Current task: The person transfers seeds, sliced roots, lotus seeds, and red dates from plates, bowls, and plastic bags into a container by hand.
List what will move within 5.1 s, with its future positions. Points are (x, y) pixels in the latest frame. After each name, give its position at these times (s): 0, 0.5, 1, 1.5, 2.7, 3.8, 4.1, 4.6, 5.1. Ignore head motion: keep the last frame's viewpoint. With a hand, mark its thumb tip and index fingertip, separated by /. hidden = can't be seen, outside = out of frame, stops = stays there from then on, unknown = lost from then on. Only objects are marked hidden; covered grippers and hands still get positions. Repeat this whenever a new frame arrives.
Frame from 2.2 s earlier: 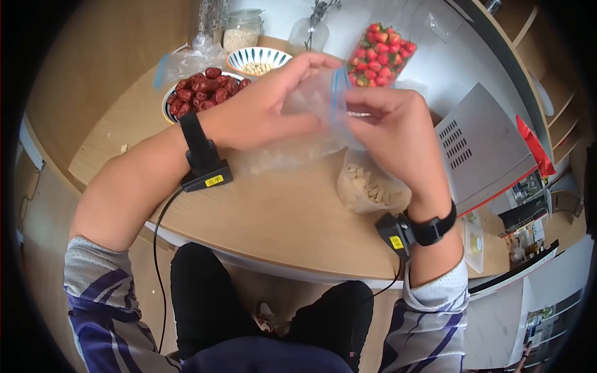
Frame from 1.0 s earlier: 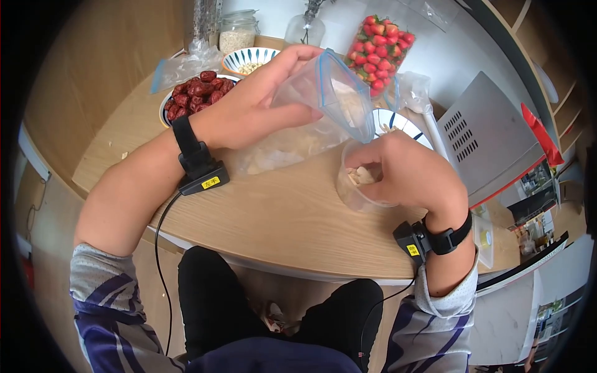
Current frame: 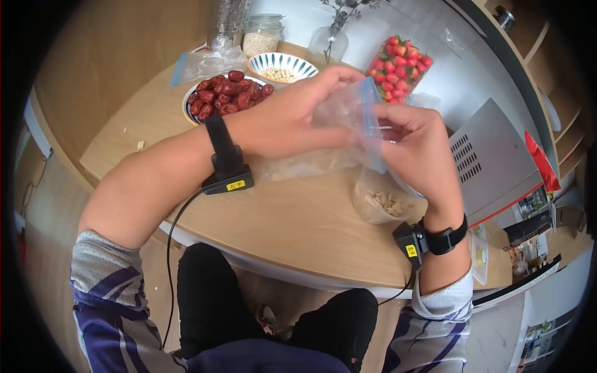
clear zip bag with blue seal: (334, 132) (338, 128) (337, 131) (335, 131) (335, 132) (370, 93) (396, 108) (409, 147) (400, 155)
round clear plastic container: (385, 196) (385, 196) (386, 190) (426, 145) (427, 118) (352, 217) stops
left hand: (344, 141)/(365, 83) (347, 134)/(359, 77) (342, 129)/(362, 75) (338, 133)/(361, 78) (347, 139)/(364, 76) (376, 20)/(363, 7) (399, 37)/(388, 27) (370, 172)/(390, 129) (357, 151)/(385, 153)
right hand: (363, 135)/(360, 114) (411, 146)/(415, 134) (395, 225)/(394, 159) (431, 168)/(436, 95) (429, 131)/(451, 71) (368, 147)/(365, 117) (377, 138)/(372, 111) (430, 131)/(414, 108) (430, 122)/(424, 96)

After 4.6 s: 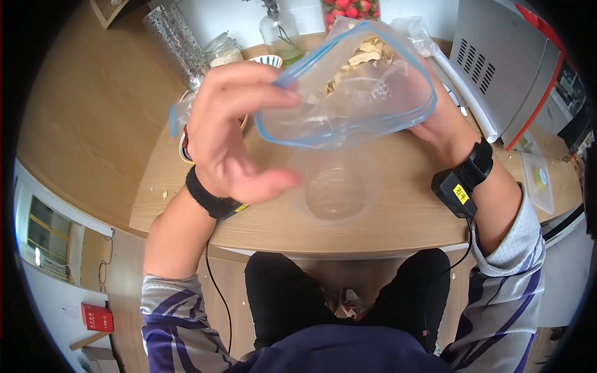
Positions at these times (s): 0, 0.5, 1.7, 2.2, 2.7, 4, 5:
clear zip bag with blue seal: (354, 89) (363, 101) (350, 126) (342, 122) (300, 135) (366, 147) (362, 162)
left hand: (305, 144)/(285, 94) (303, 124)/(326, 112) (325, 168)/(338, 121) (316, 162)/(321, 141) (267, 147)/(267, 152) (327, 80)/(361, 78) (301, 65)/(339, 56)
right hand: (384, 55)/(357, 41) (381, 45)/(365, 22) (388, 109)/(374, 101) (383, 58)/(374, 63) (392, 33)/(380, 18) (397, 36)/(387, 24) (397, 28)/(380, 7)

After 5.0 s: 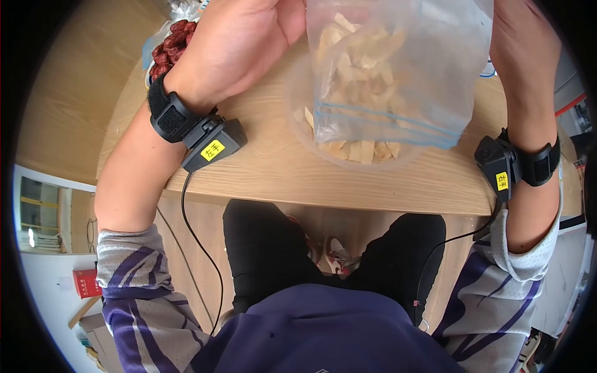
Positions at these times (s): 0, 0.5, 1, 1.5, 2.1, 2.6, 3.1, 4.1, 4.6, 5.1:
clear zip bag with blue seal: (396, 70) (412, 59) (415, 26) (419, 19) (486, 2) outside stops
round clear plastic container: (354, 117) (354, 117) (354, 117) (354, 117) (354, 117) (343, 97) (336, 55) (371, 64) (369, 66) (360, 64)
left hand: outside outside outside outside (323, 79)/(377, 7) (309, 89)/(351, 48) (308, 56)/(330, 23) (355, 85)/(386, 44) (353, 81)/(385, 50) (355, 58)/(370, 35)

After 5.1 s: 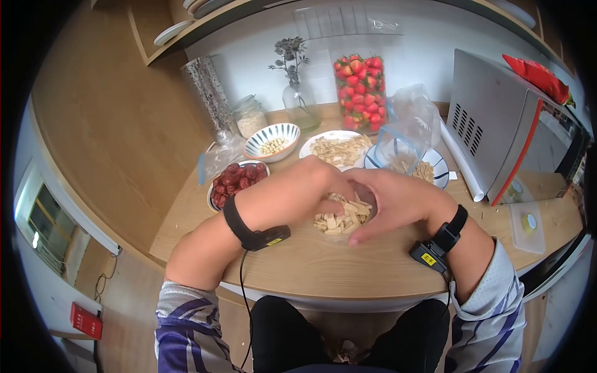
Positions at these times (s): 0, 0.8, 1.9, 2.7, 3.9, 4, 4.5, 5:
handful of pale sliced roots: (343, 200) (349, 177) hidden hidden hidden hidden hidden hidden
left hand: (338, 212)/(346, 197) (339, 181)/(345, 168) (334, 134)/(332, 136) (332, 229)/(351, 204) (343, 194)/(357, 178) (342, 186)/(356, 168) (330, 140)/(335, 126) (345, 198)/(357, 183)
right hand: (355, 243)/(342, 191) (351, 244)/(349, 196) (344, 244)/(344, 161) (348, 245)/(356, 168) (346, 243)/(349, 176) stops

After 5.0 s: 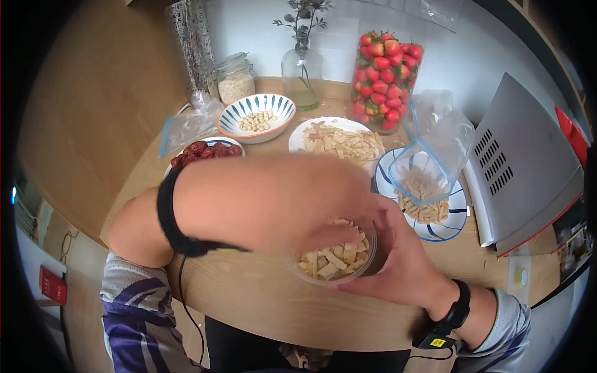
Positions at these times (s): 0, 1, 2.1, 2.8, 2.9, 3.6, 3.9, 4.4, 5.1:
round clear plastic container: (334, 250) (332, 241) (327, 237) (338, 248) (338, 249) (330, 248) (329, 243) (326, 235) (324, 236)
handful of pale sliced roots: hidden hidden hidden hidden hidden (331, 243) (335, 226) (332, 133) hidden
left hand: (347, 236)/(368, 216) (324, 244)/(356, 224) (335, 124)/(337, 112) (314, 266)/(353, 242) (313, 264)/(348, 240) (314, 252)/(332, 241) (332, 239)/(343, 226) (340, 136)/(342, 126) (311, 183)/(315, 179)
right hand: (332, 285)/(355, 194) (332, 282)/(350, 200) stops

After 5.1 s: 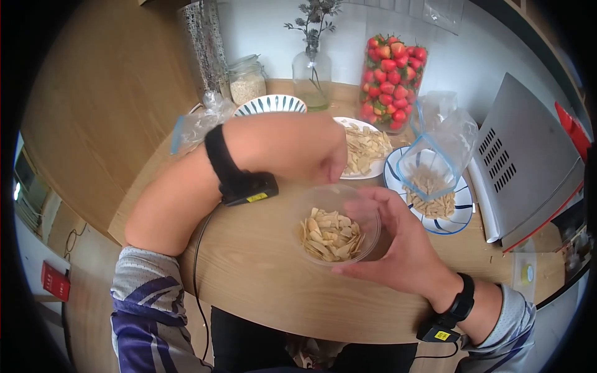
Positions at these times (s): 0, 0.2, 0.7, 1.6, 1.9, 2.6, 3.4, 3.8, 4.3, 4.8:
round clear plastic container: (336, 227) (337, 229) (334, 234) (348, 248) (343, 246) (338, 234) (333, 227) (349, 235) (344, 243) (336, 236)
left hand: (323, 176)/(327, 174) (322, 184)/(329, 183) (317, 169)/(323, 169) (320, 264)/(350, 242) (321, 255)/(344, 237) (327, 233)/(347, 217) (360, 135)/(363, 130) (328, 249)/(349, 227) (319, 258)/(350, 243) (335, 229)/(348, 216)

